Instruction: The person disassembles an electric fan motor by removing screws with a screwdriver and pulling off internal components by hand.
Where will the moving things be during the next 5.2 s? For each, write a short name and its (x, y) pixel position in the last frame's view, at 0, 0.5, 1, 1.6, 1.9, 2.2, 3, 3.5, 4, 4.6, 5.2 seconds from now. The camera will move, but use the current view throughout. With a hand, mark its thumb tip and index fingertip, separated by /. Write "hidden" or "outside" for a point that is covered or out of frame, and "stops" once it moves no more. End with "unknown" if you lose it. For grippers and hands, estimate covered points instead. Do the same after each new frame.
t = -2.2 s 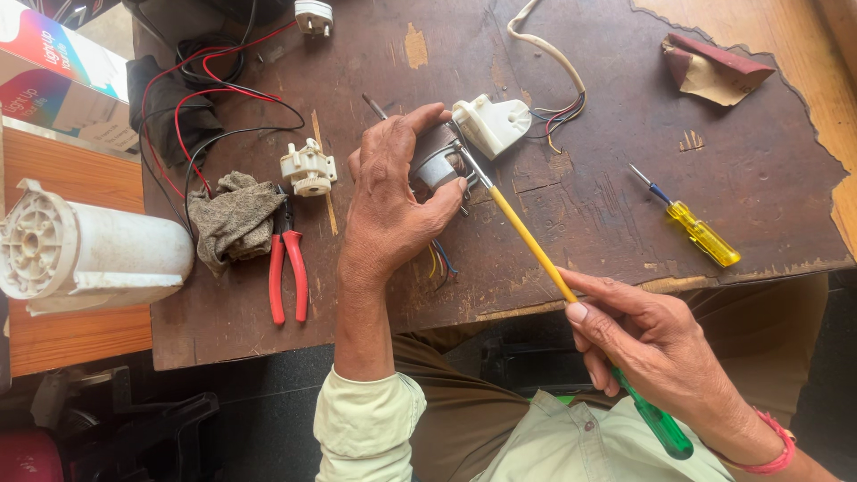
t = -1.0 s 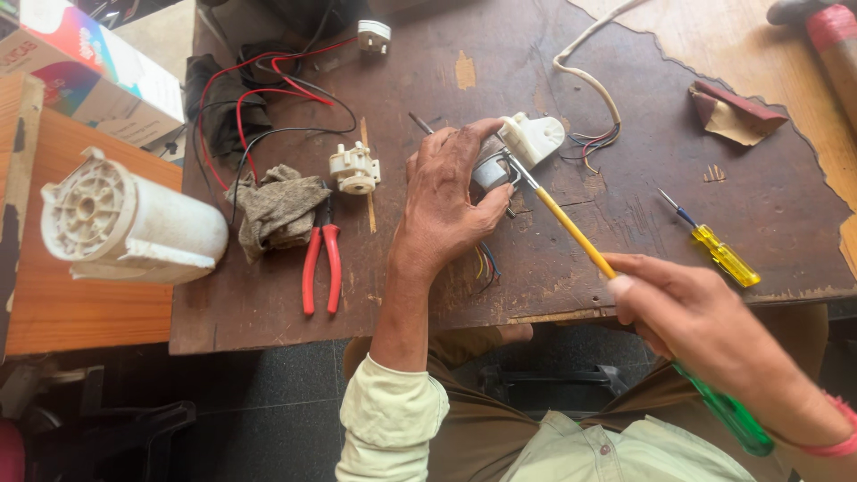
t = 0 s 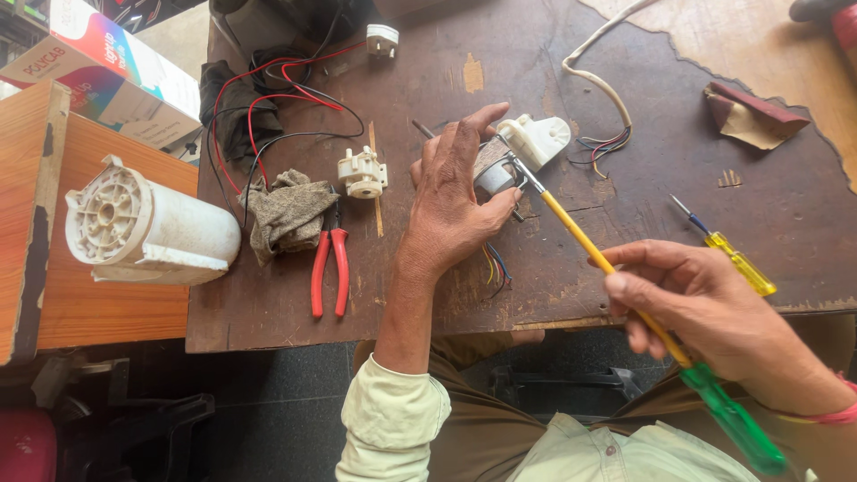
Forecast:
metal fan motor with white plastic bracket: (494, 165) (493, 163) (492, 163) (481, 176) (477, 171) (467, 178) (477, 178) (495, 176) stops
long yellow-shaft screwdriver with green handle: (624, 284) (628, 281) (649, 271) (628, 183) (635, 194) stops
left hand: (512, 206)/(501, 108) (512, 204)/(503, 108) (515, 207)/(492, 106) (448, 202)/(442, 184) (447, 199)/(438, 179) (451, 204)/(439, 179) (492, 234)/(449, 168) (505, 231)/(493, 171) (507, 230)/(495, 171) (507, 233)/(494, 173) (506, 235)/(496, 181)
right hand: (616, 281)/(600, 268) (612, 285)/(605, 250) (631, 280)/(619, 242) (605, 187)/(599, 171) (491, 208)/(493, 199) (479, 200)/(485, 196) (509, 186)/(511, 187) (526, 181)/(520, 179) (528, 178)/(531, 181) (530, 182)/(523, 177) (532, 185)/(527, 179)

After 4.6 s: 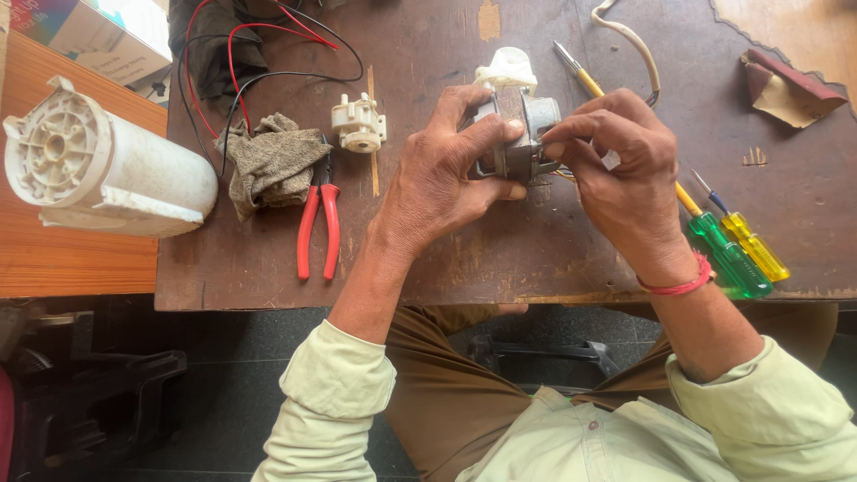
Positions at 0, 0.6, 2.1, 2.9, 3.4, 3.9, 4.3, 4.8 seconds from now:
metal fan motor with white plastic bracket: (518, 130) (519, 131) (525, 130) (522, 125) (516, 132) (506, 142) (498, 143) (503, 137)
left hand: (520, 196)/(517, 127) (520, 199)/(519, 136) (517, 197)/(518, 135) (510, 195)/(517, 128) (507, 191)/(509, 131) (522, 179)/(500, 111) (524, 176)/(495, 110) (518, 175)/(497, 96)
right hand: (554, 141)/(549, 134) (556, 145)/(553, 137) (549, 135)/(558, 134) (549, 131)/(550, 130) (547, 139)/(549, 134) (539, 154)/(525, 128) (523, 155)/(507, 142) (524, 152)/(507, 145)

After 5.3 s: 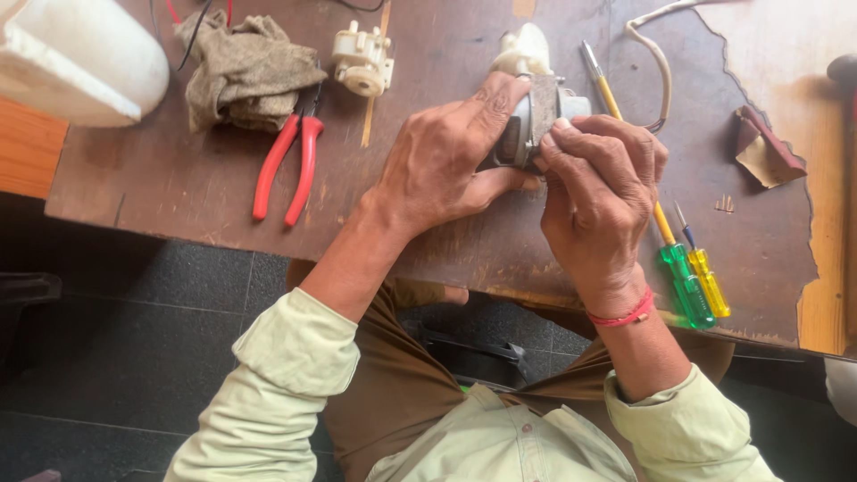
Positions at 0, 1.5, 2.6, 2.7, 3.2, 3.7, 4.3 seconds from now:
metal fan motor with white plastic bracket: (538, 118) (562, 108) (554, 112) (551, 111) (555, 110) (564, 109) (542, 124)
long yellow-shaft screwdriver with green handle: (656, 208) (656, 208) (656, 208) (656, 208) (656, 208) (658, 181) (677, 207)
left hand: (534, 184)/(523, 73) (536, 177)/(558, 109) (526, 181)/(551, 118) (527, 179)/(553, 118) (528, 181)/(554, 118) (516, 174)/(550, 117) (471, 139)/(529, 133)
right hand: (552, 161)/(544, 142) (577, 129)/(581, 118) (571, 121)/(584, 123) (571, 119)/(582, 122) (570, 123)/(579, 126) (659, 183)/(674, 151) (699, 235)/(703, 220)

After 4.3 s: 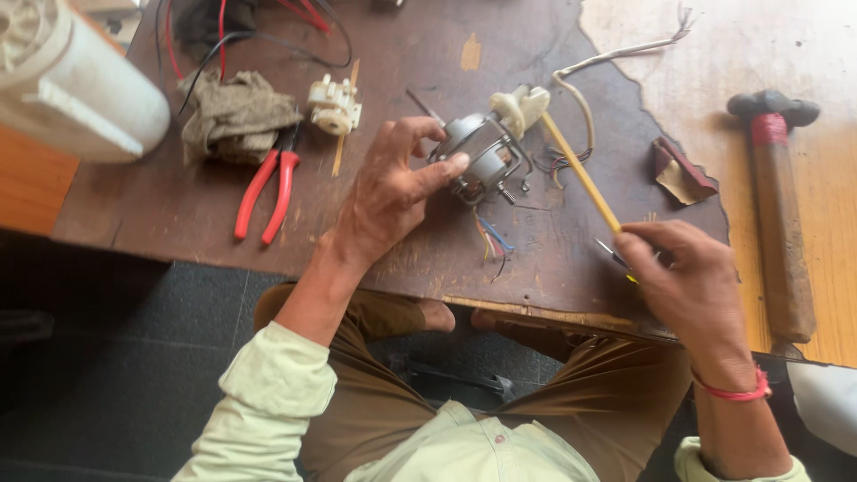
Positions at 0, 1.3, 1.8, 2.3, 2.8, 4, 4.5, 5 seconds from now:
long yellow-shaft screwdriver with green handle: (613, 225) (170, 214) (479, 346) (477, 342) (518, 343) (565, 323) (565, 321) (574, 314)
left hand: (426, 171)/(469, 162) (236, 248)/(253, 219) (465, 352)/(491, 327) (492, 353)/(505, 333) (534, 362)/(551, 349) (474, 208)/(485, 201) (475, 206)/(485, 199) (445, 144)/(442, 111)
right hand: (622, 242)/(626, 230) (540, 407)/(529, 374) (575, 375)/(594, 339) (564, 377)/(574, 333) (585, 429)/(584, 382) (597, 396)/(602, 361) (597, 393)/(601, 360) (609, 391)/(617, 360)

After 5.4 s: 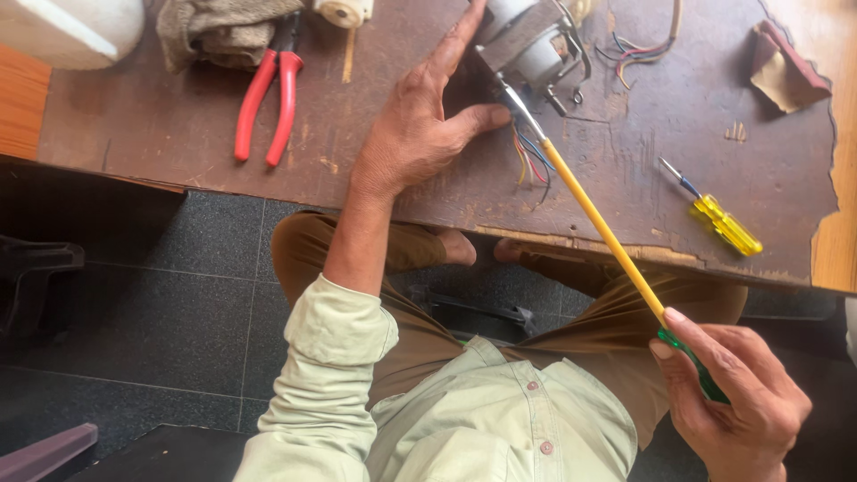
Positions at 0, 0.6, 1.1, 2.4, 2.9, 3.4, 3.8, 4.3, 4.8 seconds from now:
long yellow-shaft screwdriver with green handle: (621, 254) (660, 250) (632, 246) (627, 244) (633, 236) (633, 238) (643, 237) (635, 237) (621, 255)
left hand: (504, 118)/(477, 3) (510, 112)/outside (517, 129)/outside (507, 109)/outside (506, 109)/(484, 7) (507, 109)/(483, 6) (506, 107)/(483, 2) (508, 112)/outside (513, 116)/outside
right hand: (658, 340)/(676, 306) (727, 345)/(717, 318) (690, 339)/(690, 297) (669, 333)/(686, 305) (687, 328)/(696, 303) (685, 335)/(696, 304) (698, 337)/(710, 303) (690, 336)/(704, 296) (682, 323)/(671, 288)

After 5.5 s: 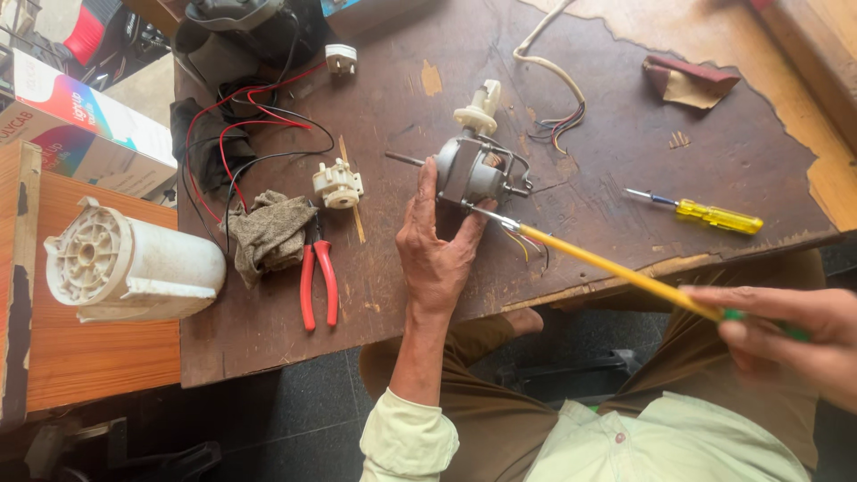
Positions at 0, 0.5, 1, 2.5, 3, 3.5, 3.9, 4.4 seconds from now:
long yellow-shaft screwdriver with green handle: (641, 280) (658, 278) (672, 253) (680, 276) (653, 255) (654, 267) (655, 291) (643, 270)
right hand: (730, 330)/(700, 290) (751, 328)/(724, 297) (749, 280)/(771, 287) (756, 336)/(722, 298) (763, 335)/(720, 288) (742, 347)/(723, 297) (736, 352)/(704, 338) (752, 333)/(713, 291)

